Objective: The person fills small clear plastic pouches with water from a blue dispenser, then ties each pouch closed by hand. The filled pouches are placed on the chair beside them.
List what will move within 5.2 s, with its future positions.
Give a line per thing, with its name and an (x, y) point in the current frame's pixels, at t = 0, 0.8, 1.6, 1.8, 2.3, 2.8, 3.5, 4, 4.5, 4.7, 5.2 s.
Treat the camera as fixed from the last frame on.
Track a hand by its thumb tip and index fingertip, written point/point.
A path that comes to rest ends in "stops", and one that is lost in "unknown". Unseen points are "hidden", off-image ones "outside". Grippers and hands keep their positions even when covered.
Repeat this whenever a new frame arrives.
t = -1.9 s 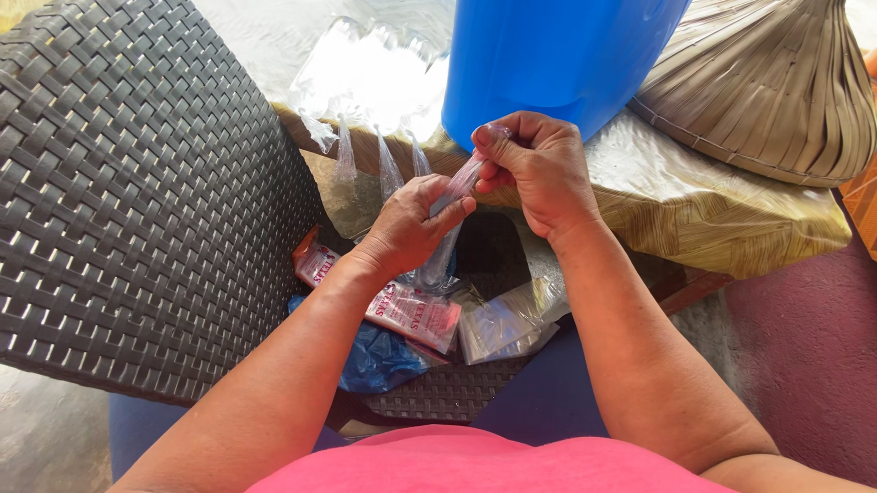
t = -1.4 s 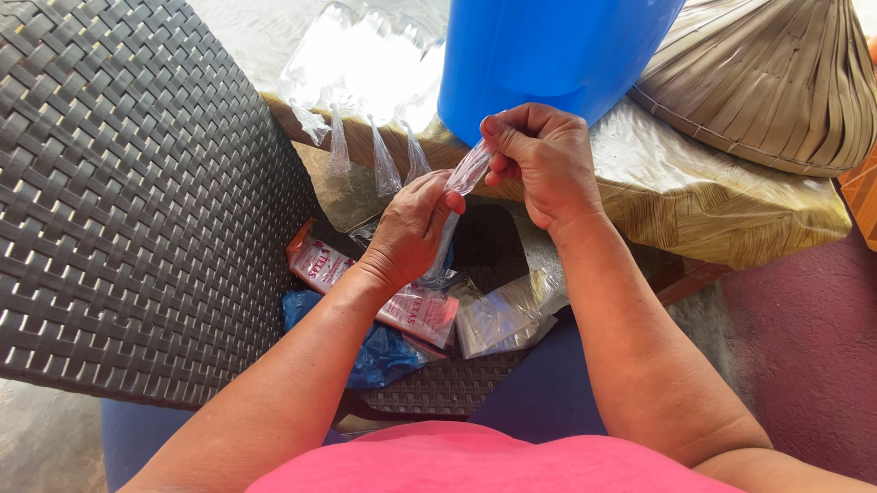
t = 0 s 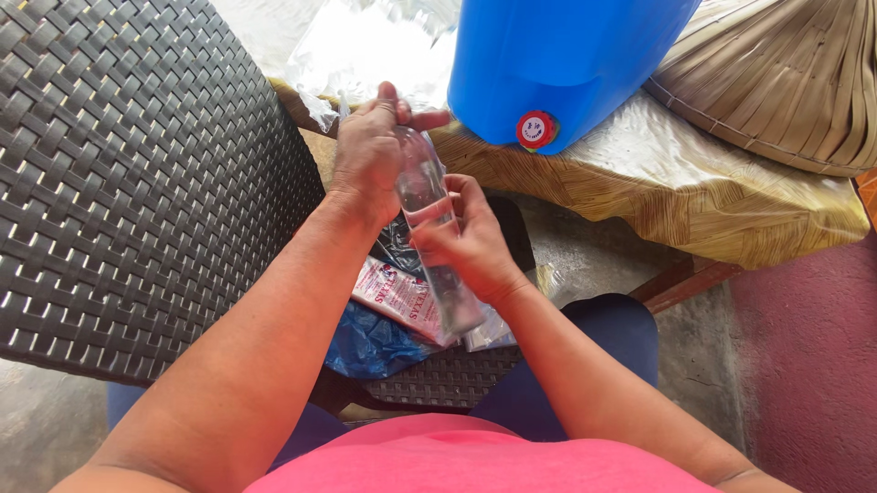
water-filled clear plastic pouch: (436, 233) (423, 260) (373, 263) (365, 251) (402, 234) (396, 189) (550, 200) (412, 278) (425, 199) (463, 187) (546, 208)
left hand: (383, 81)/(406, 112) (397, 92)/(413, 117) (434, 162)/(423, 194) (424, 152)/(412, 189) (418, 172)/(425, 187) (412, 157)/(414, 148) (440, 128)/(452, 123) (417, 146)/(422, 146) (444, 144)/(449, 148) (471, 144)/(479, 140) (415, 103)/(433, 98)
right hand: (425, 217)/(428, 194) (428, 217)/(374, 234) (439, 178)/(433, 172) (434, 160)/(445, 179) (474, 97)/(472, 140) (463, 199)/(440, 208) (458, 181)/(441, 181) (421, 208)/(429, 200) (444, 203)/(428, 196) (444, 195)/(436, 208) (437, 150)/(427, 137)

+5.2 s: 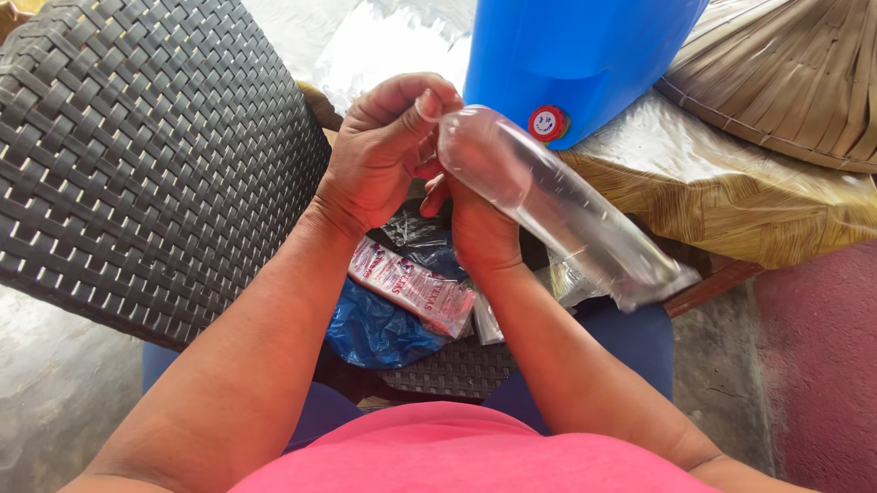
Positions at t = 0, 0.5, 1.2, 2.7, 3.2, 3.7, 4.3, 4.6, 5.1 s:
water-filled clear plastic pouch: (555, 205) (398, 255) (403, 272) (421, 278) (417, 283) (418, 283) (420, 278) (426, 282) (452, 272)
left hand: (425, 103)/(442, 97) (406, 159)/(418, 155) (400, 206)/(402, 208) (428, 223)/(433, 214) (433, 212)/(429, 214) (432, 220)/(432, 220) (426, 225)/(427, 229) (431, 217)/(442, 213) (445, 250)/(452, 252)
right hand: (446, 149)/(436, 137) (436, 165)/(432, 166) (410, 214)/(407, 210) (439, 216)/(441, 217) (442, 218)/(448, 214) (436, 234)/(444, 228) (433, 206)/(428, 215) (431, 188)/(422, 198) (454, 165)/(448, 191)

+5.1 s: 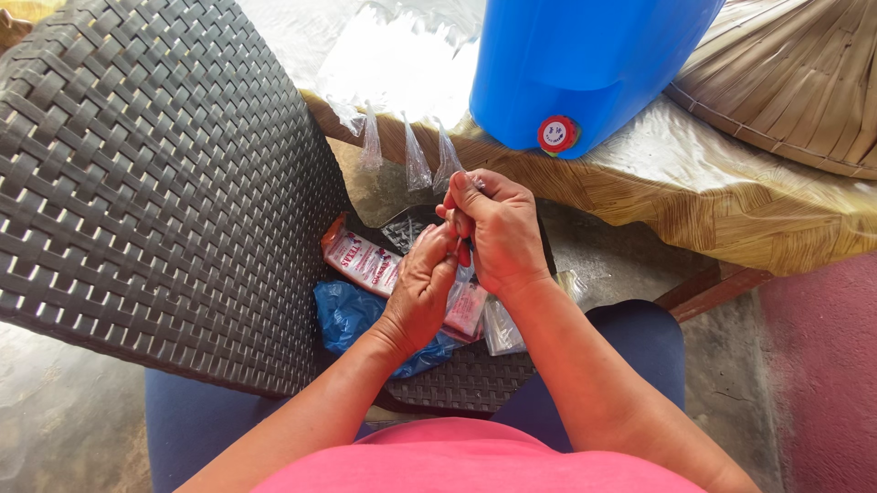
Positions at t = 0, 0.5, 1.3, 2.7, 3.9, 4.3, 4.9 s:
water-filled clear plastic pouch: (456, 281) (443, 300) (436, 246) (441, 62) (446, 57) stops
empty clear plastic pouch: hidden hidden hidden hidden (454, 301) (449, 214) (440, 201)
left hand: (451, 259)/(457, 261) (468, 245)/(468, 253) (440, 201)/(454, 207) (434, 108)/(421, 72) (450, 264)/(445, 297) (431, 207)/(450, 206) (423, 201)/(447, 181)
right hand: (460, 175)/(454, 201) (432, 170)/(437, 203) (476, 207)/(465, 213) (417, 128)/(418, 143) (459, 279)/(461, 280) (484, 209)/(471, 222) (470, 204)/(451, 224)

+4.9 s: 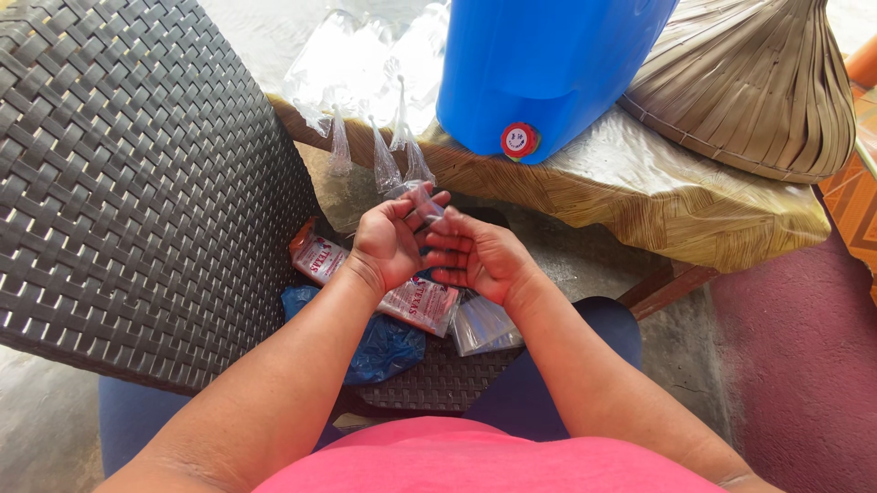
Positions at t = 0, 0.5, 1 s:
empty clear plastic pouch: (425, 204) (455, 221) (482, 212)
left hand: (407, 204)/(431, 184) (459, 210)/(449, 217) (467, 210)/(464, 205)
right hand: (454, 208)/(436, 227) (458, 227)/(471, 229) (487, 220)/(485, 220)

